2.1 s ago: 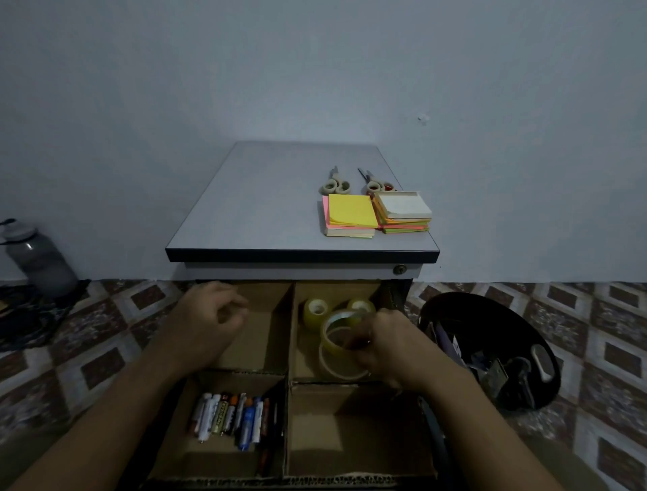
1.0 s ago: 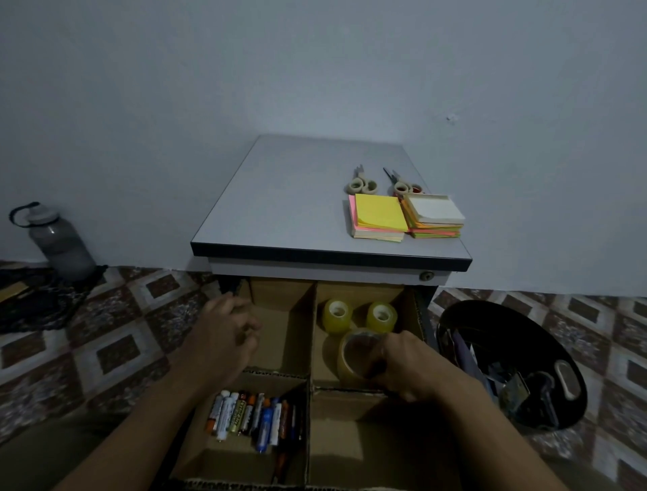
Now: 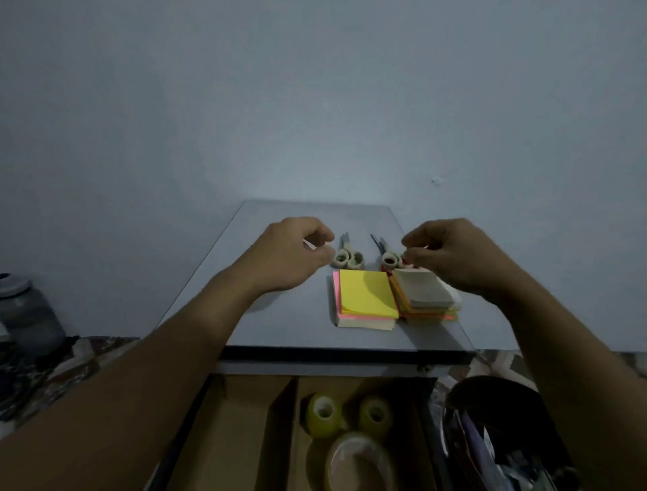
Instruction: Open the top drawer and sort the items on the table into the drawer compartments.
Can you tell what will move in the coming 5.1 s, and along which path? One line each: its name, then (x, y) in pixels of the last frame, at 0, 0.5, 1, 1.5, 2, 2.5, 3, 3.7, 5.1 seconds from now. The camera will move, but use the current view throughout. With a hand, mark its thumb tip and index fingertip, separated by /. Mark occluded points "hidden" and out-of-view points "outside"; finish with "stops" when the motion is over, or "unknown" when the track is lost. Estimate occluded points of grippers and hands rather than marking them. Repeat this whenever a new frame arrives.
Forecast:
white-handled scissors: (347, 255) (351, 253) (340, 233) (256, 248) (193, 457) (249, 462) (258, 471) hidden (250, 490)
white-handled scissors: (391, 257) (391, 251) (395, 240) (381, 234) (367, 364) (338, 407) (326, 421) (240, 455) (244, 472)
left hand: (332, 247)/(334, 238) (364, 266)/(355, 244) (348, 244)/(348, 226) (272, 262)/(280, 241) (202, 486)/(227, 439) (253, 483)/(271, 439) (259, 468)/(266, 454) (192, 434)/(208, 399) (250, 314)/(260, 303)
right hand: (404, 251)/(403, 243) (376, 268)/(379, 251) (383, 251)/(385, 234) (372, 246)/(367, 224) (359, 380)/(342, 352) (335, 427)/(318, 394) (321, 440)/(304, 407) (231, 462)/(229, 426) (314, 315)/(308, 303)

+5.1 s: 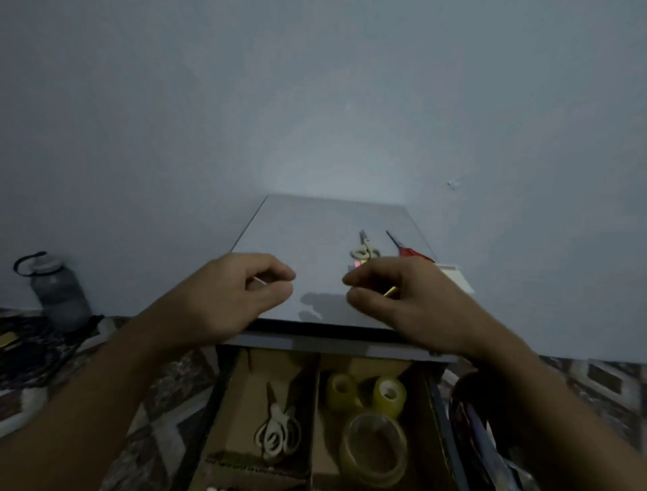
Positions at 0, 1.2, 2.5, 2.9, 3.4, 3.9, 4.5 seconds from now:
white-handled scissors: (365, 248) hidden (243, 385) (275, 430) (280, 432) (259, 434) (259, 434)
red-handled scissors: (407, 252) (407, 247) (386, 301) (372, 329) (360, 350) (312, 394) (269, 412)
left hand: (297, 285)/(301, 279) (370, 252)/(371, 242) (259, 409)/(274, 376) (284, 440)/(295, 406) (277, 442)/(290, 413) (229, 405)/(238, 374) (223, 401)/(235, 375)
right hand: (349, 290)/(342, 281) (396, 260)/(397, 244) (374, 324)/(367, 292) (364, 351)/(352, 314) (349, 374)/(342, 331) (300, 423)/(289, 373) (247, 430)/(255, 403)

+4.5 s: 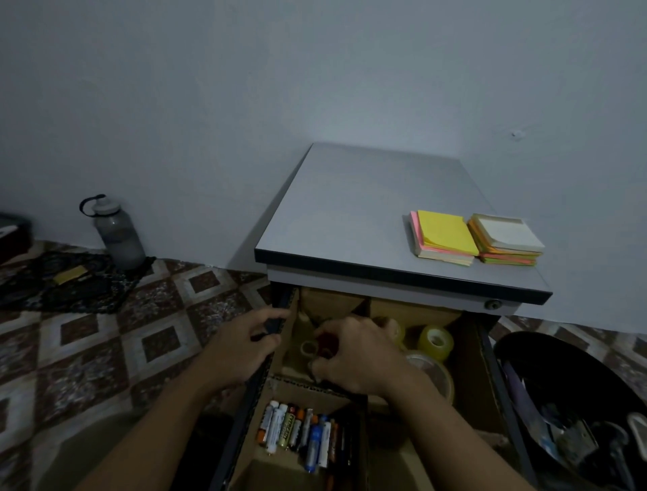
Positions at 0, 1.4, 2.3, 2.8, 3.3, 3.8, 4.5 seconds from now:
red-handled scissors: (327, 344) (338, 368) stops
yellow-topped sticky note stack: (445, 235) (445, 235) (448, 235) (453, 236) (461, 256) (468, 269) (465, 287)
white-topped sticky note stack: (508, 238) (508, 238) (510, 239) (511, 241) (528, 262) (543, 280) (546, 293)
left hand: (282, 332)/(293, 310) (329, 280)/(337, 271) (450, 236)/(424, 215) (463, 244)/(445, 205) (470, 265)/(449, 228) (478, 274)/(452, 236) (464, 301)/(459, 258)
right hand: (309, 357)/(312, 336) (393, 338)/(383, 324) (514, 225)/(518, 239) (510, 234)/(509, 215) (527, 260)/(527, 238) (537, 276)/(542, 252) (541, 297)/(555, 270)

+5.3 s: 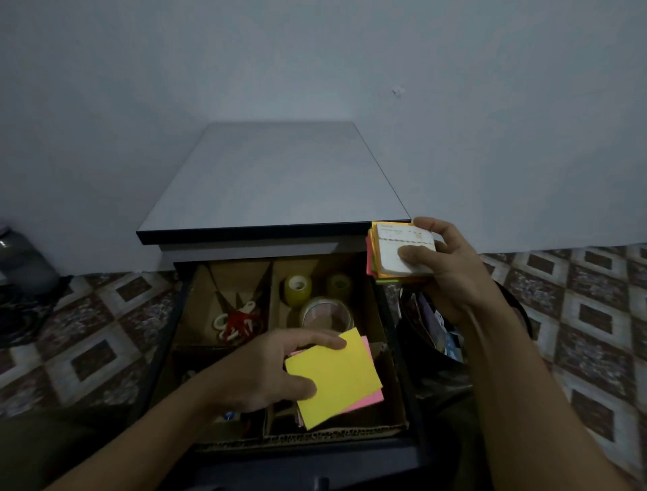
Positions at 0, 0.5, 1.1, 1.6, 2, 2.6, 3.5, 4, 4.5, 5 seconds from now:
yellow-topped sticky note stack: (335, 378) (340, 404) (345, 405) (352, 404) (297, 410) stops
white-topped sticky note stack: (401, 250) (397, 258) (394, 264) (391, 269) (376, 278) (360, 360) (353, 396) (344, 410) (342, 418) (353, 403)
left hand: (319, 384)/(346, 341) (331, 409)/(365, 380) (298, 413)/(284, 425) (317, 410)/(335, 418) (301, 355)/(315, 319) (267, 338)/(287, 327) (274, 349)/(288, 334) (274, 348)/(289, 333) (274, 347)/(288, 334) (269, 352)/(287, 326)
right hand: (401, 255)/(411, 225) (397, 262)/(404, 230) (393, 267)/(398, 234) (391, 271)/(395, 238) (378, 281)/(377, 245) (362, 352)/(324, 339) (347, 388)/(323, 364) (343, 391)/(296, 395) (337, 412)/(310, 418) (344, 383)/(302, 381)

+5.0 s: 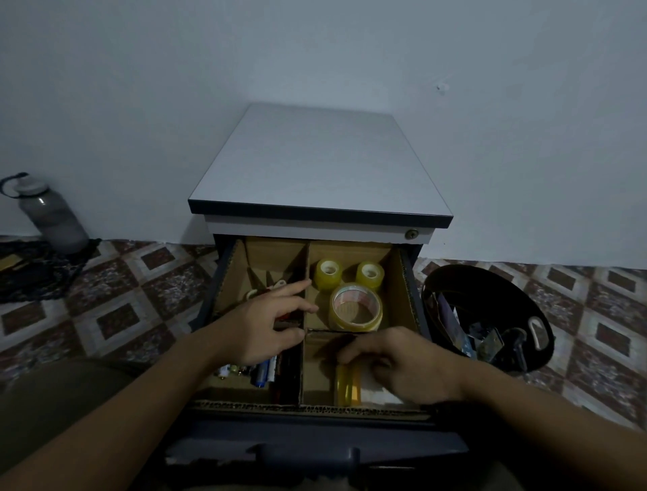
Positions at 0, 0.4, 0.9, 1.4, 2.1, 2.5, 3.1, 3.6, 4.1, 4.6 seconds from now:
drawer with cardboard compartments: (304, 330) (304, 330) (303, 329) (306, 317) (308, 303) (308, 279) (313, 257) (315, 256) (315, 247) (317, 243)
left hand: (306, 328)/(323, 306) (258, 312)/(265, 286) (225, 325)/(249, 298) (243, 317)/(255, 293) (277, 324)/(275, 298) (286, 293)/(277, 263) (293, 235)/(279, 194) (293, 253)/(279, 196) (291, 246)/(276, 192) (302, 222)/(284, 189)
right hand: (376, 366)/(336, 359) (391, 295)/(394, 268) (412, 339)/(403, 304) (417, 326)/(403, 292) (364, 339)/(365, 331) (353, 301)/(357, 281) (347, 246)/(367, 207) (347, 259)/(367, 209) (338, 251)/(364, 200) (339, 227)/(353, 192)

